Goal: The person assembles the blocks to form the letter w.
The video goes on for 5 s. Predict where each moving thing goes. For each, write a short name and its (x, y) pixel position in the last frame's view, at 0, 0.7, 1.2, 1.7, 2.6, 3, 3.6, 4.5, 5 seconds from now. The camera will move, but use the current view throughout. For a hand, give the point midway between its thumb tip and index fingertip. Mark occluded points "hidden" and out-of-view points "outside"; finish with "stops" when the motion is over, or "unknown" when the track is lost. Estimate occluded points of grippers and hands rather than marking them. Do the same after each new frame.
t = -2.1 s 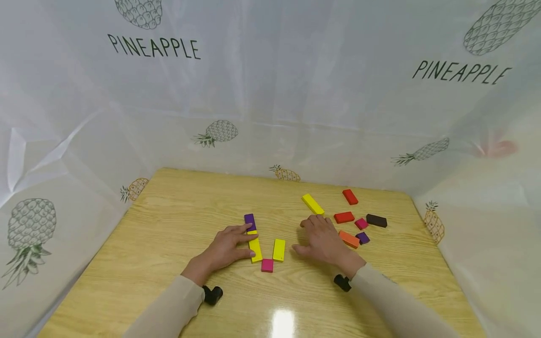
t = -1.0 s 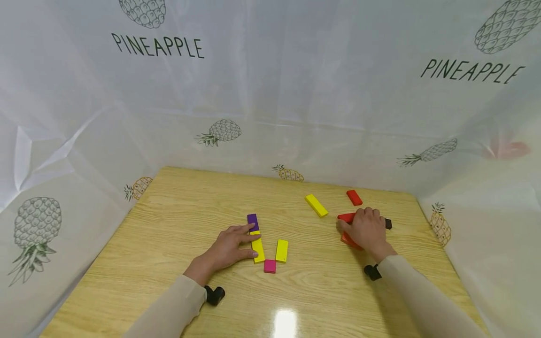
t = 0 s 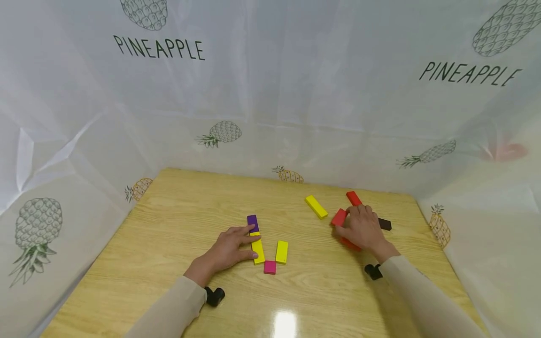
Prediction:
red rectangular block: (339, 218) (302, 218) (289, 222) (285, 225) (284, 229) stops
right hand: (347, 223) (308, 223) (295, 226) (290, 229) (289, 231) (288, 232) (287, 234) (289, 233) (292, 232)

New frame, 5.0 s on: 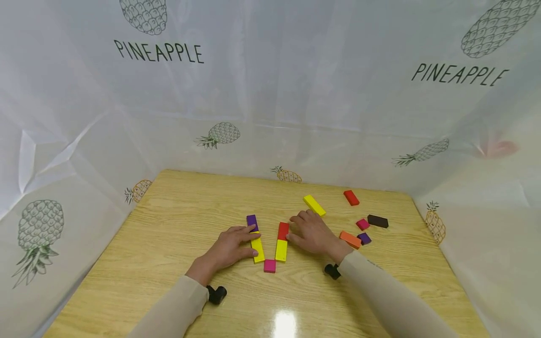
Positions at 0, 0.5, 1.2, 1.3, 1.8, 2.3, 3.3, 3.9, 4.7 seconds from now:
small purple square block: (364, 238) (364, 238) (364, 238) (364, 238) (364, 238) (363, 238) (365, 238) (359, 226) (303, 219)
left hand: (259, 247) (258, 244) (284, 244) (286, 246) (288, 250) stops
right hand: (290, 231) (294, 232) (319, 235) (323, 235) (342, 238) (361, 242) (371, 242) (365, 234) (307, 222)

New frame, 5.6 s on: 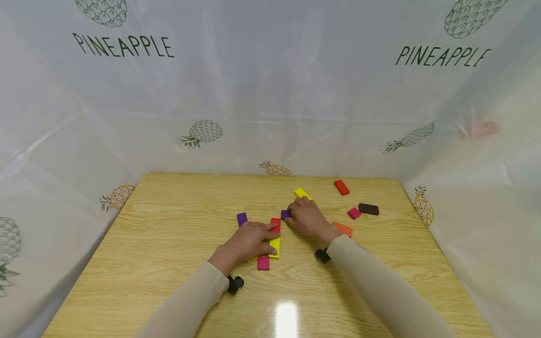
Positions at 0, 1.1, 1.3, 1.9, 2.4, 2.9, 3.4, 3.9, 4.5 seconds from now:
right hand: (289, 218) (289, 220) (288, 219) (297, 219) (323, 224) (347, 233) (353, 237) (347, 244) (340, 234)

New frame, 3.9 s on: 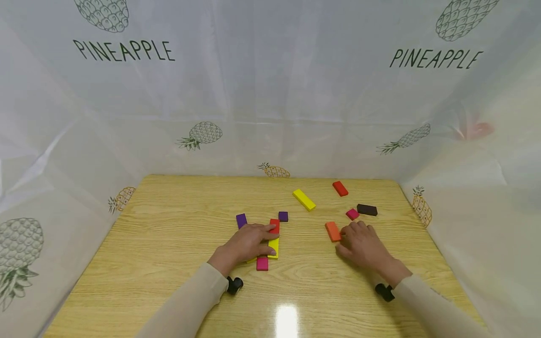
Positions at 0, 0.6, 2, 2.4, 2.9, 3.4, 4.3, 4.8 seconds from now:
orange rectangular block: (333, 231) (331, 231) (294, 229) stops
right hand: (345, 244) (337, 234) (296, 232) (297, 232) (296, 232) (296, 229) (354, 207) (371, 212)

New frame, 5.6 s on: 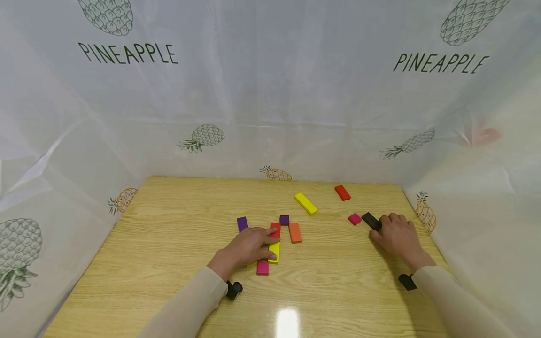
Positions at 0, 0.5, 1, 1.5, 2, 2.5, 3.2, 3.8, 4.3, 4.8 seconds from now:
dark brown rectangular block: (372, 222) (367, 225) (369, 226) (367, 228) (328, 240) (305, 256) (300, 257) (299, 254) stops
right hand: (382, 232) (377, 229) (376, 231) (374, 234) (334, 244) (310, 260) (304, 262) stops

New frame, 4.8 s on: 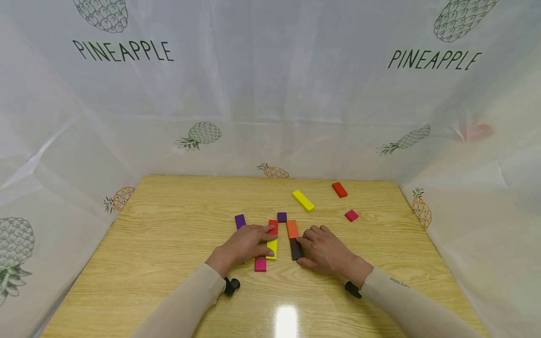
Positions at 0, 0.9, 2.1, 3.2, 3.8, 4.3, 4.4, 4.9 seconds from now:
small pink square block: (352, 215) (352, 215) (351, 215) (348, 222) (327, 236) (314, 252) (312, 256) (310, 264)
right hand: (300, 255) (302, 253) (359, 219) (356, 227) (335, 240) (320, 257) (318, 260) (314, 268)

